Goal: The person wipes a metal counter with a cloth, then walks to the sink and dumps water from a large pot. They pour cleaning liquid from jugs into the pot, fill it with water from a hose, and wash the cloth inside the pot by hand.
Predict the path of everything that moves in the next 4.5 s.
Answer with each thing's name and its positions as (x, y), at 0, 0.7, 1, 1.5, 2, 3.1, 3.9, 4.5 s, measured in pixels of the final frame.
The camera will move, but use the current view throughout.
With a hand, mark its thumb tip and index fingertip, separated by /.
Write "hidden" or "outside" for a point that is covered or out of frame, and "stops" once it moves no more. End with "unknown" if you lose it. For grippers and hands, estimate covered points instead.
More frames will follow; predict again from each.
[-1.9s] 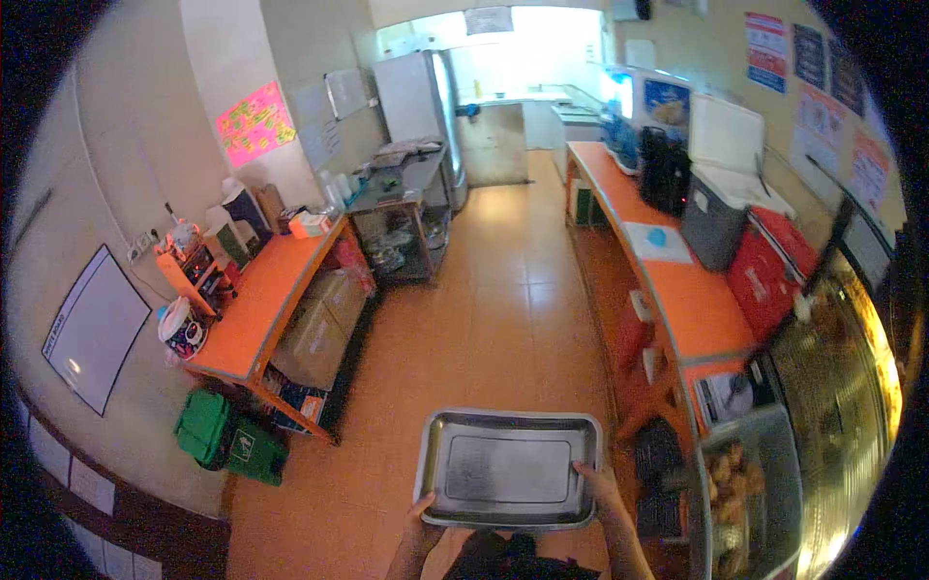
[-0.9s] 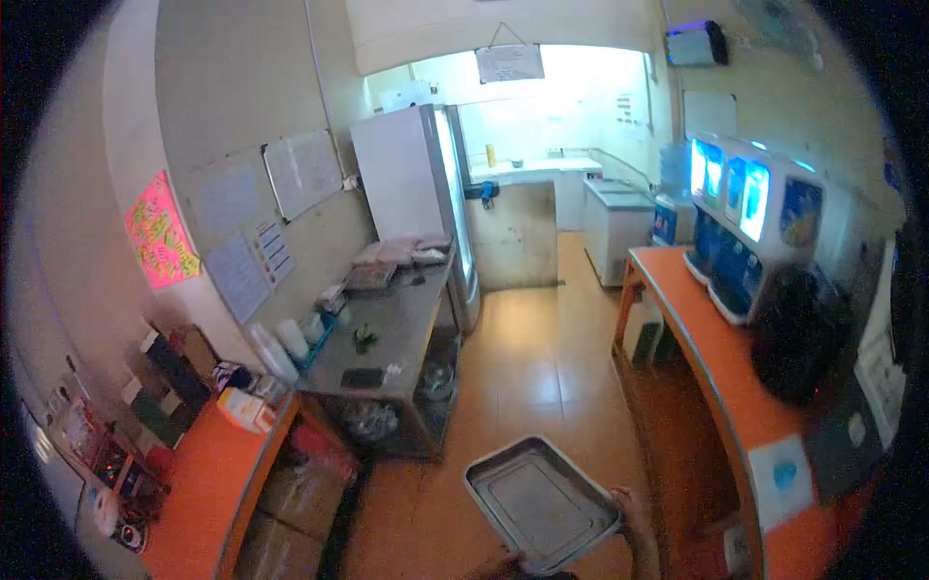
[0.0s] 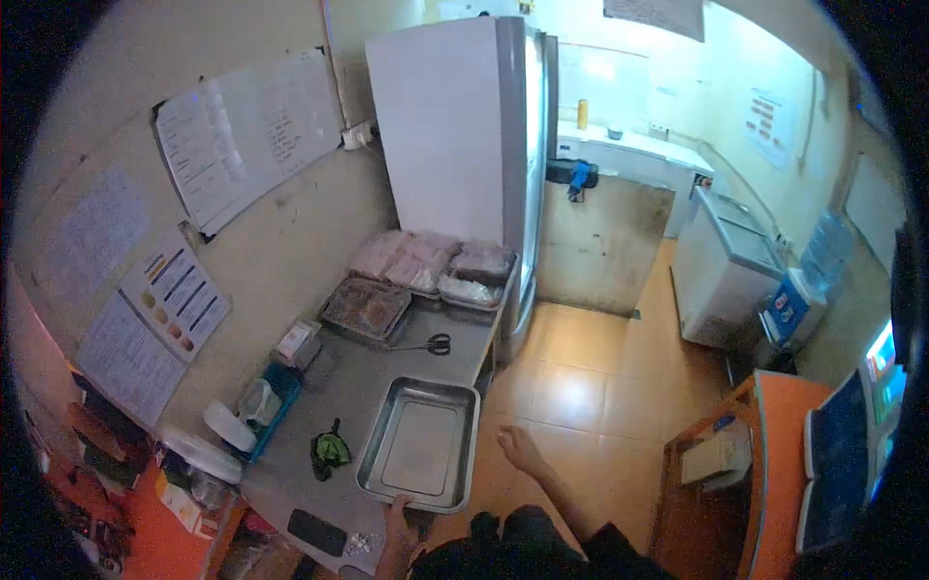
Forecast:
empty metal tray: (421, 442) (417, 414) (436, 377) (436, 367) (464, 329) (479, 312) hidden hidden
metal tray of wrapped food packets: (476, 275) (476, 275) (476, 275) (485, 262) (494, 265) (477, 276) stops
black-handled scissors: (430, 345) (430, 345) (430, 345) (430, 345) (430, 345) (430, 345) (435, 358) (358, 298)
left hand: (408, 501)/(405, 487) (440, 461)/(438, 458) (454, 413)/(447, 415) (431, 405)/(426, 407) (451, 354)/(453, 354) (466, 318)/(466, 316) (409, 390)/(408, 390) (442, 443)/(439, 444)
right hand: (499, 438)/(505, 422) (503, 342)/(510, 326) (512, 337)/(514, 334) (505, 284)/(505, 288) (523, 284)/(524, 291) (501, 289)/(502, 295) (440, 360)/(422, 334) (358, 309)/(351, 287)

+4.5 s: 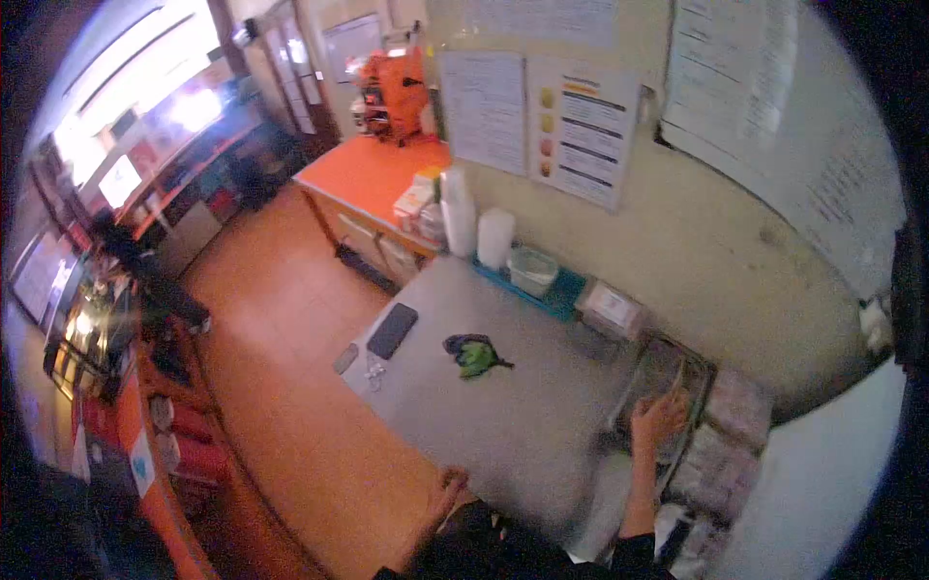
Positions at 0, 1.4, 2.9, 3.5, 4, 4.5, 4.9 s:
black-handled scissors: (676, 389) (665, 409) stops
green and black cloth: (475, 355) (510, 520) (374, 345) (465, 465) (487, 354) (335, 410) (425, 384)
black smartphone with charm: (392, 331) (392, 331) (255, 414) (260, 410) (268, 402) (239, 412) (249, 422)
left hand: (463, 478)/(465, 475) (363, 421)/(368, 419) (265, 419)/(251, 413) (264, 419)/(255, 410) (274, 411)/(261, 401) (247, 426)/(228, 404) (247, 426)/(237, 416)
right hand: (647, 397)/(677, 386) (502, 512)/(525, 505) (340, 373)/(337, 356) (499, 464)/(498, 457) (479, 327)/(493, 316) (342, 392)/(346, 395) (421, 367)/(429, 367)

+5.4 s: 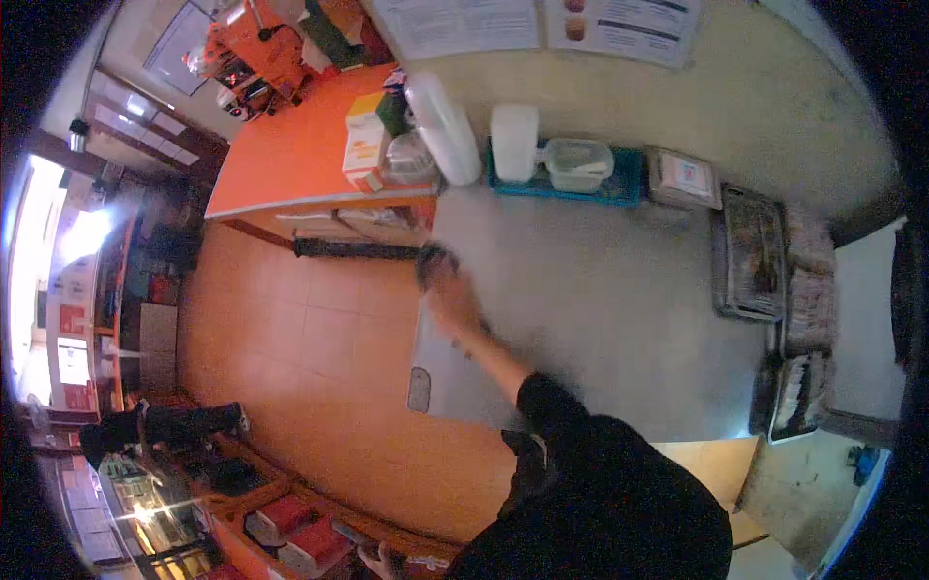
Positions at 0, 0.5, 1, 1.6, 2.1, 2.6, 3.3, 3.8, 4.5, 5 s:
green and black cloth: (440, 275) (658, 268) (458, 415) (440, 335) (456, 275) (558, 239) (640, 241) (580, 384) (755, 426) (592, 434)
black smartphone with charm: (363, 541) (359, 488) (381, 439) (391, 494) (423, 519) (430, 471) (438, 444) (461, 407) (514, 413) (562, 349)
left hand: (381, 538)/(350, 536) (378, 497)/(344, 486) (397, 455)/(371, 438) (421, 506)/(389, 493) (436, 509)/(403, 503) (454, 486)/(416, 472) (458, 461)/(431, 441) (479, 427)/(454, 407) (528, 436)/(500, 411) (573, 375)/(538, 347)
right hand: (434, 293)/(439, 268) (639, 271)/(654, 252) (471, 433)/(456, 419) (438, 357)/(434, 334) (455, 296)/(456, 284) (556, 256)/(559, 240) (633, 255)/(642, 237) (576, 415)/(579, 396) (743, 430)/(751, 429) (595, 455)/(599, 445)

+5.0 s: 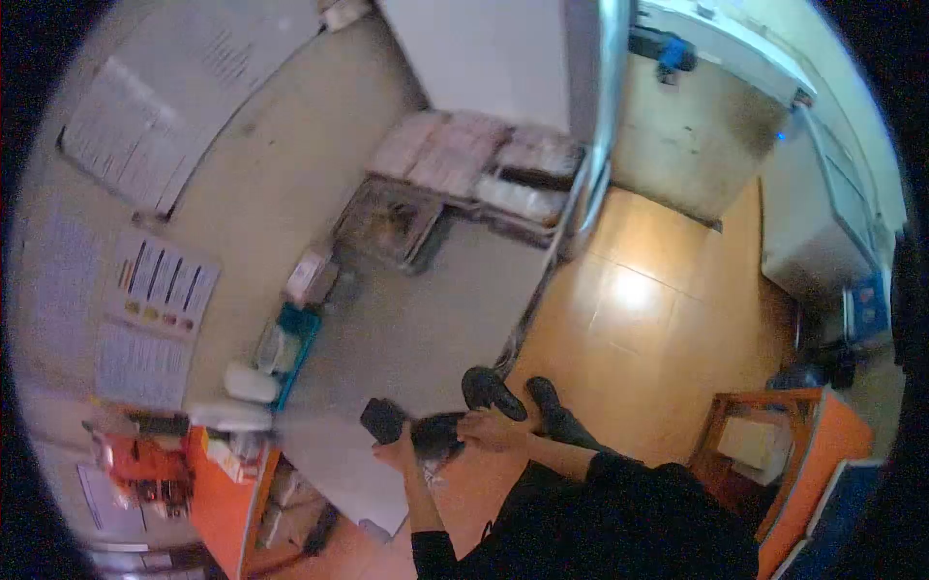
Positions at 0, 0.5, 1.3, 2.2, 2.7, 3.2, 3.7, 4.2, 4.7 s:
green and black cloth: (441, 435) (671, 349) (462, 313) (493, 277) (494, 278) (488, 263) stops
black smartphone with charm: (386, 423) (402, 391) (398, 394) (406, 401) (417, 405) stops
left hand: (409, 424)/(380, 439) (427, 384)/(390, 407) (410, 384)/(379, 408) (418, 403)/(390, 416) (423, 426)/(398, 426) (410, 422)/(399, 425) (406, 417)/(398, 419) (423, 427)/(403, 426) (418, 423)/(398, 422)
right hand: (467, 438)/(460, 431) (689, 339)/(685, 344) (467, 319)/(462, 310) (493, 282)/(491, 270) (495, 281)/(493, 270) (486, 273)/(489, 256) (481, 266)/(485, 252) stops

